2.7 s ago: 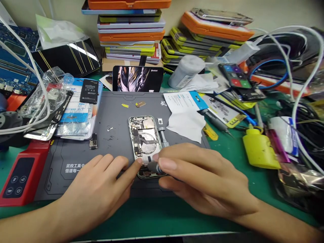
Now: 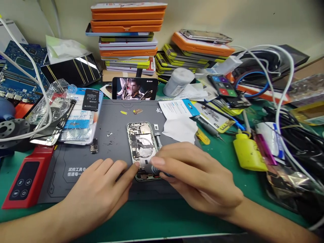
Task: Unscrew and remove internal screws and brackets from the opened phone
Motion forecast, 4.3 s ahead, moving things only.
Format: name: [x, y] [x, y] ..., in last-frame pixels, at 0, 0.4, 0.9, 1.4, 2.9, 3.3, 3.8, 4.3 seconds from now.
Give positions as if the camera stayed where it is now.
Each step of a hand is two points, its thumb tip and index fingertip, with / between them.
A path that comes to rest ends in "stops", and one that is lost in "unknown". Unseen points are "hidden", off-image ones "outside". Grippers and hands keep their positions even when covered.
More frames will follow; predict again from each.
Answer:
gray precision screwdriver with round cap: [153, 169] [162, 164] [182, 122] hidden [164, 143] stops
slim silver precision screwdriver: [159, 141] [159, 141] [159, 141] [159, 141] [156, 163] [160, 173] [153, 168] [155, 167]
left hand: [126, 179]/[137, 164] [126, 179]/[137, 163] [126, 179]/[137, 164] [126, 180]/[135, 164] [127, 180]/[136, 166] [127, 180]/[136, 165] [127, 180]/[136, 165] [129, 190]/[138, 175]
right hand: [167, 167]/[147, 162] [158, 168]/[173, 138] [178, 121]/[169, 113] [151, 145]/[165, 147] [154, 168]/[158, 150] [168, 178]/[158, 167] [158, 169]/[151, 160] [160, 170]/[155, 160]

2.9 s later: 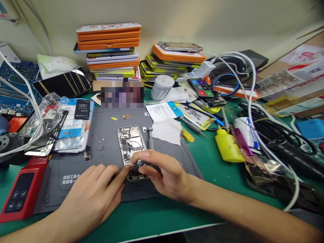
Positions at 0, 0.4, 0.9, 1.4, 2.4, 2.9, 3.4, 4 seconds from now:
gray precision screwdriver with round cap: [151, 141] [151, 141] [151, 141] [151, 141] [151, 141] [151, 141] [150, 141] [161, 133]
slim silver precision screwdriver: [138, 164] [138, 173] [133, 169] [130, 164] [159, 120] [161, 125] stops
left hand: [119, 183]/[128, 169] [120, 183]/[128, 168] [120, 183]/[128, 168] [122, 192]/[130, 177] [119, 192]/[114, 208] [119, 184]/[131, 166] [118, 186]/[130, 167] [117, 186]/[129, 169]
right hand: [141, 169]/[137, 153] [151, 177]/[136, 167] [144, 169]/[130, 161] [145, 170]/[134, 161] [145, 135]/[156, 139] [148, 139]/[156, 140] [154, 143]/[155, 143] [157, 132]/[154, 127]

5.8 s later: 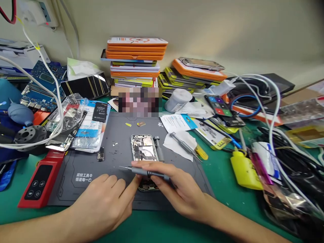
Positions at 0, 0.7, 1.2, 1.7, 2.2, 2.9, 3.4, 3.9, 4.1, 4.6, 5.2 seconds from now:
gray precision screwdriver with thick grip: [146, 173] [161, 159] [152, 167] [152, 168] [154, 169] [153, 169] [153, 169] [153, 169] [153, 169] [153, 169] [156, 166]
left hand: [130, 193]/[140, 176] [130, 192]/[140, 176] [133, 193]/[136, 182] [134, 194]/[137, 181] [136, 196]/[138, 180] [136, 195]/[137, 181] [137, 194]/[138, 182] [137, 195]/[136, 184] [137, 195]/[136, 183] [136, 196]/[138, 182] [136, 196]/[140, 178]
right hand: [152, 178]/[139, 170] [171, 154]/[167, 140] [151, 171]/[147, 146] [152, 171]/[148, 145] [154, 171]/[152, 145] [153, 171]/[150, 146] [153, 171]/[151, 147] [154, 173]/[153, 147] [155, 173]/[153, 147] [154, 172]/[153, 147] [160, 166]/[156, 142]

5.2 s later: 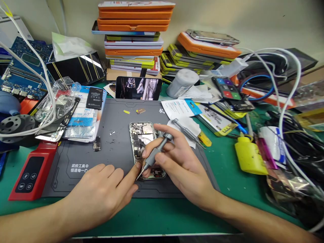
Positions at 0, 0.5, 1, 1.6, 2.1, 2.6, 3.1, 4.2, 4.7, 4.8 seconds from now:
gray precision screwdriver with thick grip: [154, 154] [166, 152] [156, 148] [148, 149] [148, 151] [147, 155] [148, 156] [191, 125] [179, 129] [178, 129]
left hand: [133, 186]/[137, 167] [133, 185]/[140, 167] [133, 186]/[139, 169] [132, 187]/[139, 170] [132, 185]/[139, 169] [132, 186]/[138, 170] [132, 185]/[138, 169] [128, 174]/[136, 163] [109, 143]/[104, 142] [108, 142]/[104, 141]
right hand: [159, 154]/[156, 129] [155, 159]/[181, 139] [148, 159]/[161, 133] [145, 160]/[152, 135] [158, 158]/[149, 136] [160, 156]/[142, 150] [160, 158]/[143, 149] [201, 118]/[207, 95] [185, 116]/[182, 101] [184, 117]/[179, 101]

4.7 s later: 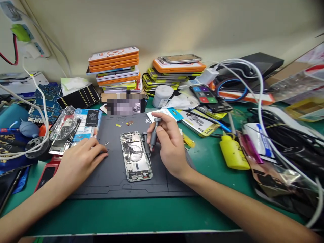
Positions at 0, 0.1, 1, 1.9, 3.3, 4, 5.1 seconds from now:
gray precision screwdriver with thick grip: [154, 136] [153, 137] [151, 139] [149, 139] [123, 160] [138, 152] [135, 152]
left hand: [104, 153]/[102, 152] [104, 152]/[102, 152] [128, 169]/[126, 169] [129, 172]/[128, 171] [125, 185]/[117, 196] [126, 182]/[132, 168] [122, 173]/[132, 173]
right hand: [156, 127]/[152, 116] [155, 127]/[150, 116] [152, 129]/[147, 118] [151, 129]/[145, 119] [131, 168]/[123, 176] [141, 143]/[139, 132] [136, 149]/[136, 133]

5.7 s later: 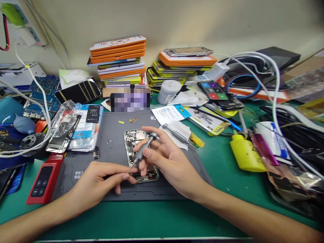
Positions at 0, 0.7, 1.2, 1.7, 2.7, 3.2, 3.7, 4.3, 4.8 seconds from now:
right hand: [143, 148]/[141, 130] [143, 147]/[142, 129] [145, 148]/[143, 129] [143, 148]/[142, 130] [143, 148]/[141, 130] [144, 148]/[141, 130] [145, 147]/[141, 129] [150, 150]/[150, 128] [149, 150]/[148, 129]

